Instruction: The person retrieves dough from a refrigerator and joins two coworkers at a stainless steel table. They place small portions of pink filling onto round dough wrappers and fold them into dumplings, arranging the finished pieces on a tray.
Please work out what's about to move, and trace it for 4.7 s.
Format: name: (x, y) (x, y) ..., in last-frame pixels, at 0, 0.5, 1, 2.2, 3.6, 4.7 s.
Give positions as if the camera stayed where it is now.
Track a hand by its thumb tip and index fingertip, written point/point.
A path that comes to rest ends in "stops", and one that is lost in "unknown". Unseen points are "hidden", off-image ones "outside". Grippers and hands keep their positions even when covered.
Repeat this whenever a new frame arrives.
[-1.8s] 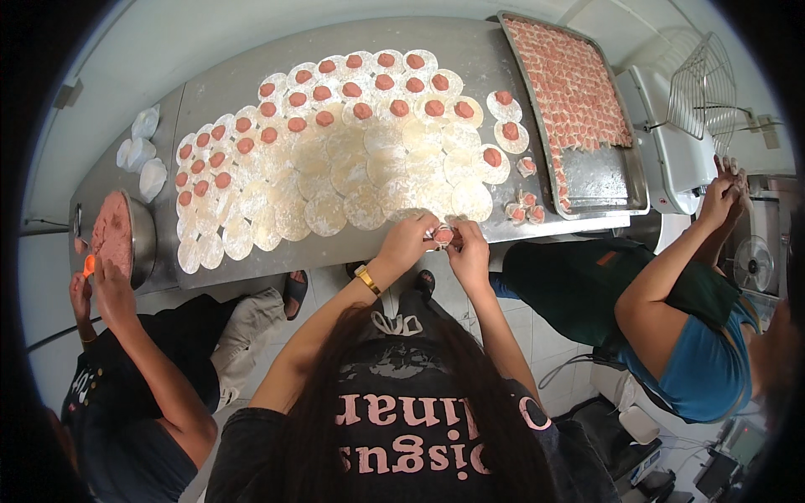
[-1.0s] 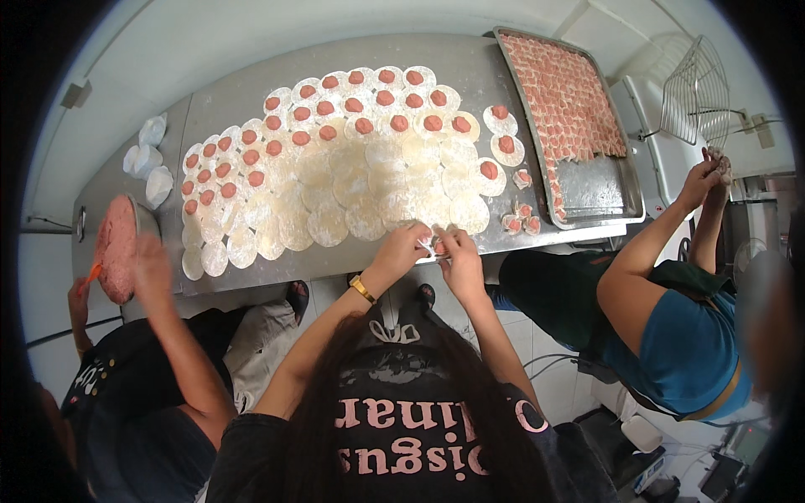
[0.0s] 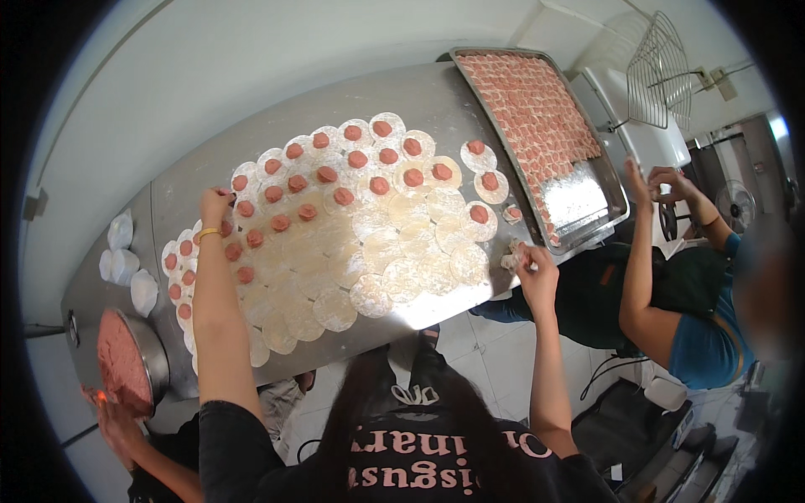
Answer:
dumpling wrapper with pink filling: (517, 249) (513, 225) hidden (508, 223) stops
dumpling wrapper with pink filling: (240, 182) (240, 179) (250, 186) (444, 300) stops
left hand: (232, 195)/(226, 197) (229, 188)/(225, 194) (228, 190)/(235, 187) (429, 304)/(423, 299) (444, 311)/(438, 298) (445, 308)/(436, 299)
right hand: (523, 262)/(524, 250) (510, 234)/(509, 224) (502, 253)/(505, 236) (454, 300)/(449, 286) (462, 302)/(456, 288) (454, 301)/(447, 290)

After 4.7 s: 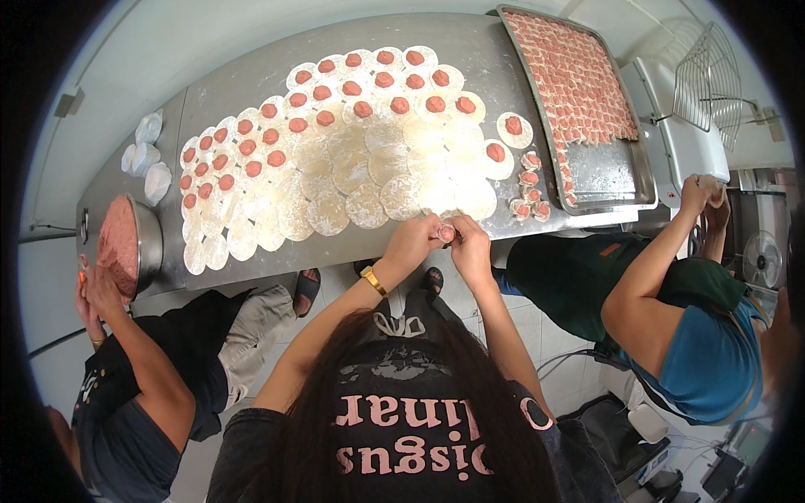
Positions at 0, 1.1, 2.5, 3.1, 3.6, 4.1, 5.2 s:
dumpling wrapper with pink filling: (445, 233) (452, 231) (519, 100) (507, 95) stops
dumpling wrapper with pink filling: (302, 77) (302, 77) (292, 71) (428, 187) (425, 225) (426, 225) (435, 224)
left hand: (443, 242)/(435, 230) (452, 235)/(442, 224) (272, 74)/(279, 71) (399, 183)/(417, 172) (404, 225)/(404, 213) (404, 233)/(407, 218) (425, 235)/(418, 227)
right hand: (454, 236)/(449, 222) (460, 238)/(456, 218) (519, 109)/(519, 99) (473, 173)/(464, 170) (445, 221)/(440, 217) (445, 229)/(442, 217) (444, 236)/(443, 216)

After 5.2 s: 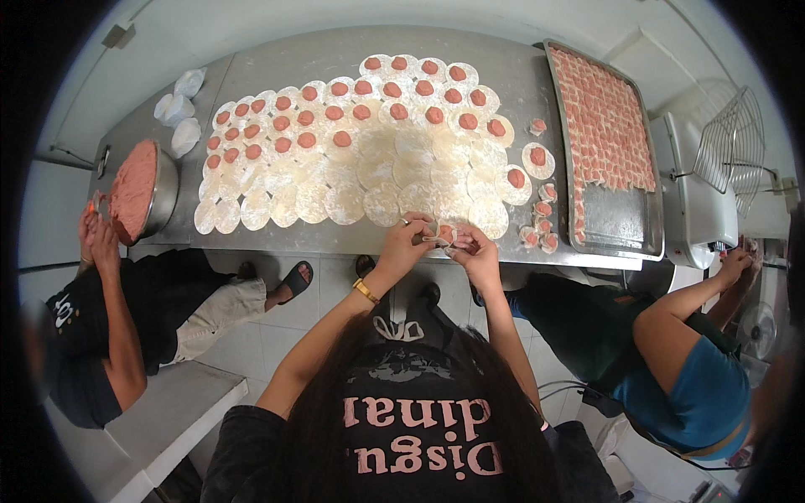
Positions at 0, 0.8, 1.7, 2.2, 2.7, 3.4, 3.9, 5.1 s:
dumpling wrapper with pink filling: (445, 234) (445, 245) (453, 240) (456, 243) (457, 242) (446, 240) (482, 246) (535, 248)
left hand: (433, 243)/(429, 235) (438, 256)/(436, 241) (449, 252)/(442, 236) (449, 253)/(443, 239) (452, 251)/(446, 238) (446, 249)/(445, 238) (435, 251)/(432, 240) (419, 249)/(417, 240)
right hand: (451, 248)/(454, 230) (456, 252)/(454, 235) (460, 247)/(458, 229) (465, 254)/(462, 234) (466, 254)/(465, 231) (460, 252)/(456, 230) (484, 255)/(486, 240) (523, 251)/(541, 236)

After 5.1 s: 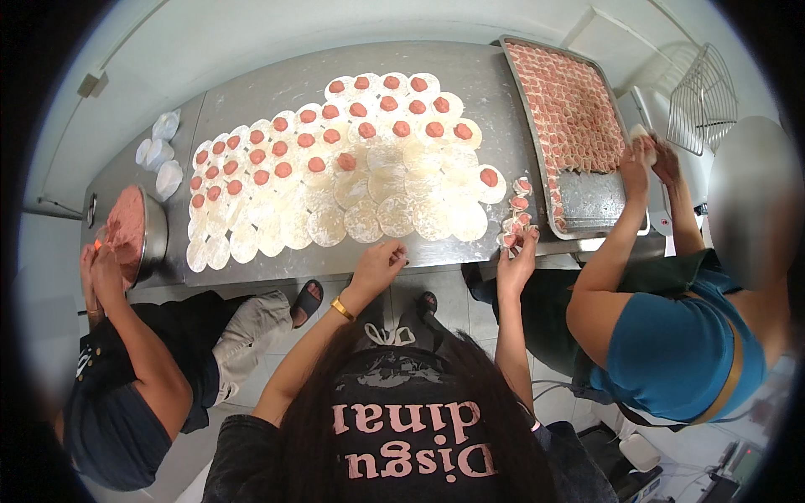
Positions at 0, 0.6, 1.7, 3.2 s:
dumpling wrapper with pink filling: (337, 87) (337, 87) (421, 229) (426, 248)
left hand: (404, 260)/(401, 252) (322, 104)/(321, 104) (407, 227)/(418, 208) (416, 260)/(412, 246)
right hand: (507, 247)/(522, 230) (527, 270)/(544, 252) (447, 233)/(439, 229) (437, 257)/(436, 244)

